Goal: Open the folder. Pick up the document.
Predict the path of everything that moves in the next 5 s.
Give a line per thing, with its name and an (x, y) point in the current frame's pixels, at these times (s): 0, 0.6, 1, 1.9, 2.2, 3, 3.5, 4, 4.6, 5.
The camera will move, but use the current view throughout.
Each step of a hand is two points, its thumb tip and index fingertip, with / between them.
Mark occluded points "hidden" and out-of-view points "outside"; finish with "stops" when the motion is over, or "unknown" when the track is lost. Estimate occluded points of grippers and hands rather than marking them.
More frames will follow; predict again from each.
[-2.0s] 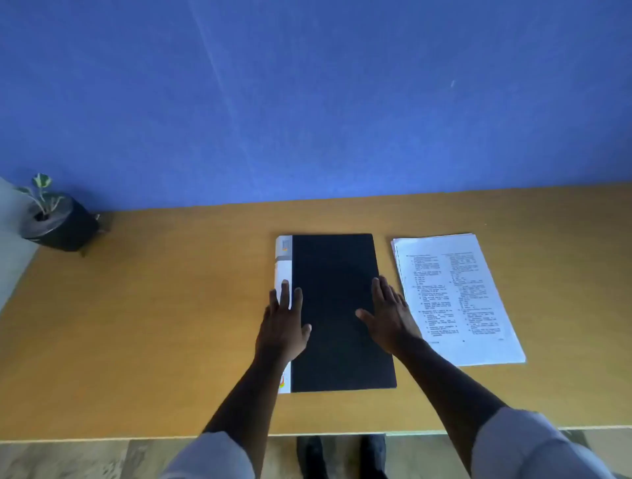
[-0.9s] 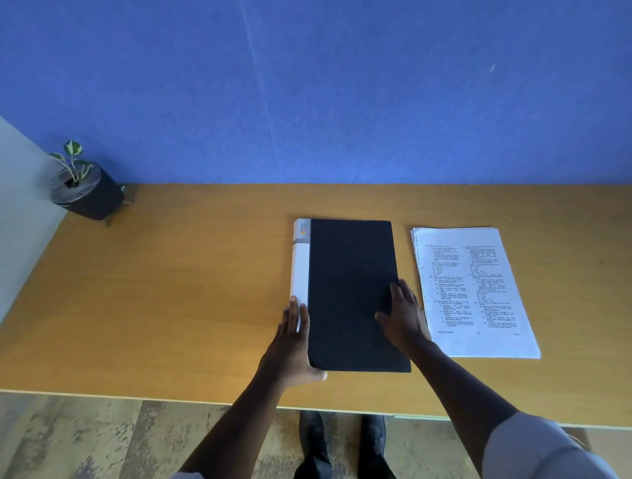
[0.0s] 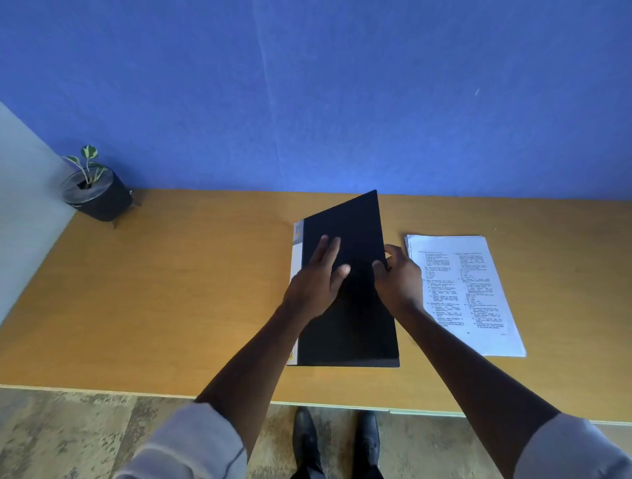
black folder with white spine: (346, 286) (333, 290) (313, 296) (284, 292) (287, 291) stops
left hand: (346, 264)/(336, 235) (324, 223)/(325, 200) (261, 218)/(265, 193) (194, 259)/(185, 234) (202, 269)/(188, 244) (235, 279)/(227, 259) (299, 298)/(272, 262) (303, 301)/(272, 259) (294, 266)/(289, 266) (295, 251)/(293, 253)
right hand: (379, 261)/(385, 247) (330, 235)/(321, 230) (298, 238)/(293, 235) (338, 301)/(350, 274) stops

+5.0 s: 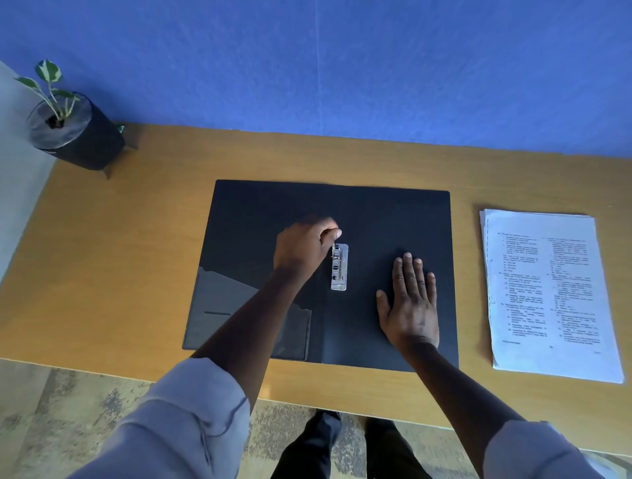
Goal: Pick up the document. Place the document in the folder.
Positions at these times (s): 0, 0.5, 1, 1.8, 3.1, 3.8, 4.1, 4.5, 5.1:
stack of printed white pages: (548, 292) (548, 292) (548, 292) (548, 292) (544, 293) (543, 292) (542, 293) (544, 294) (539, 257)
left hand: (335, 228)/(333, 230) (334, 230)/(336, 214) (335, 233)/(333, 215) (427, 263)/(424, 226) (517, 282)/(491, 276) (529, 280)/(503, 271) (519, 280)/(516, 277) (519, 282)/(514, 276) (502, 251)/(505, 241)
right hand: (385, 289)/(404, 261) (384, 289)/(403, 262) (384, 288)/(402, 261) (441, 286)/(460, 255) (592, 298)/(603, 285) (586, 297)/(602, 286) (588, 297)/(603, 285) (586, 297)/(603, 283) (590, 279)/(591, 272)

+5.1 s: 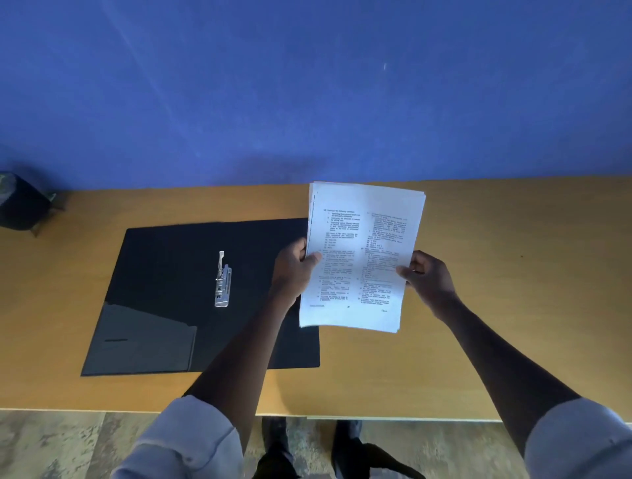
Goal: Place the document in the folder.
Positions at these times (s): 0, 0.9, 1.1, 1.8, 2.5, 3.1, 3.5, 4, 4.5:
stack of printed white pages: (359, 257) (314, 250) (314, 249) (314, 246) (275, 286) (258, 288) stops
left hand: (317, 254)/(322, 246) (262, 260)/(267, 255) (262, 261)/(266, 259) (263, 268)/(268, 276) (238, 299)/(230, 313) (211, 317)/(219, 316) (208, 317)/(217, 317) stops
right hand: (398, 270)/(396, 263) (365, 265)/(360, 253) (365, 267)/(359, 254) (367, 263)/(366, 268) (325, 287)/(325, 286) (305, 288)/(305, 288) (305, 287)/(305, 284) (309, 289)/(313, 283) (308, 290)/(311, 284)

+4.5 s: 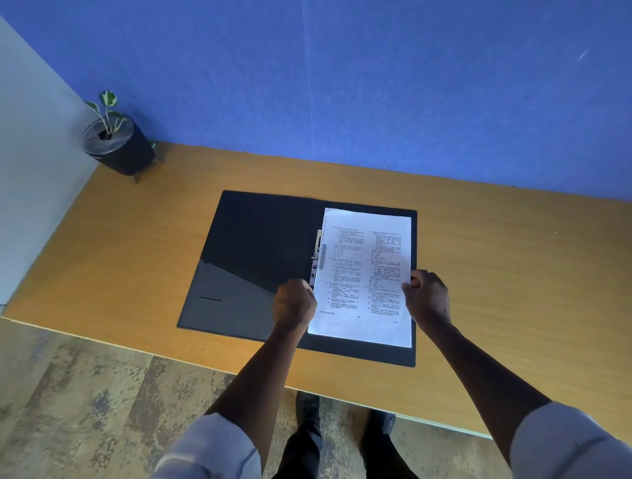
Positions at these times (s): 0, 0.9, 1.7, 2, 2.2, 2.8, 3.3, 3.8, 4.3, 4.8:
left hand: (304, 292)/(310, 296) (303, 247)/(307, 228) (328, 312)/(300, 251) (323, 340)/(303, 265) (321, 335)/(303, 265) (322, 333)/(303, 266) (322, 334)/(303, 268) (332, 331)/(302, 267) (324, 259)/(310, 225) (314, 232)/(316, 224)
right hand: (407, 286)/(409, 280) (350, 273)/(370, 246) (386, 228)/(395, 214) (375, 227)/(385, 212) (375, 228)/(384, 214) (407, 225)/(409, 212) (421, 230)/(416, 217) (392, 239)/(400, 222) (349, 263)/(369, 240) (350, 264)/(369, 242)

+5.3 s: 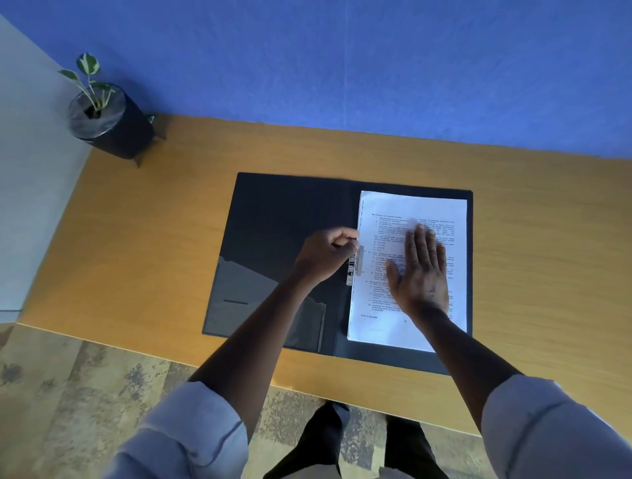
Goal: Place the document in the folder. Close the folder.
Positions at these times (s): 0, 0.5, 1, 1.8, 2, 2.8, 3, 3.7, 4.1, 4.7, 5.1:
left hand: (354, 244)/(358, 237) (358, 273)/(310, 226) (360, 276)/(309, 228) (358, 275)/(311, 228) (357, 275)/(311, 229) (357, 279)/(310, 230) (353, 285)/(308, 241) (328, 316)/(297, 303) (260, 309)/(232, 326) (202, 307)/(196, 325) (205, 272)/(202, 282)

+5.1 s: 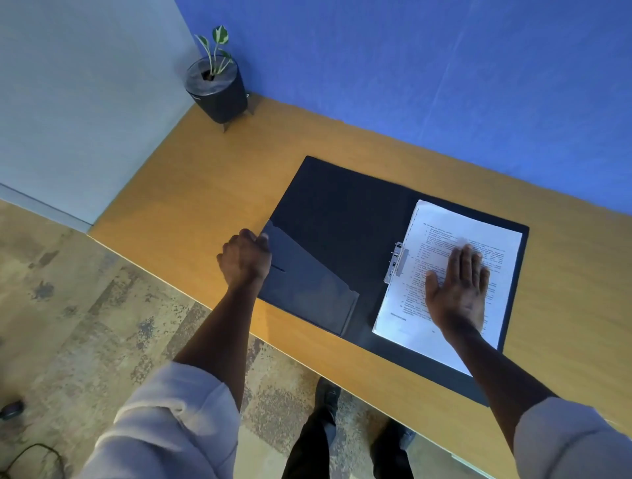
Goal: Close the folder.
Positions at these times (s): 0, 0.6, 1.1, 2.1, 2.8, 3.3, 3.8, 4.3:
black folder with white spine: (387, 275) (383, 260) (413, 270) (470, 292) (446, 293) (446, 294) (451, 295) (453, 295)
left hand: (259, 232)/(251, 243) (301, 149)/(301, 144) (378, 169)/(353, 186) (543, 289)/(517, 292) (519, 324)/(509, 317) (503, 319)/(498, 316) (476, 319)/(477, 290) (415, 287)/(405, 251)
right hand: (434, 271)/(463, 251) (433, 270)/(462, 250) (436, 270)/(466, 250) (529, 331)/(552, 306) (546, 345)/(578, 317) (548, 345)/(579, 317) (518, 333)/(552, 306) (483, 328)/(509, 319)

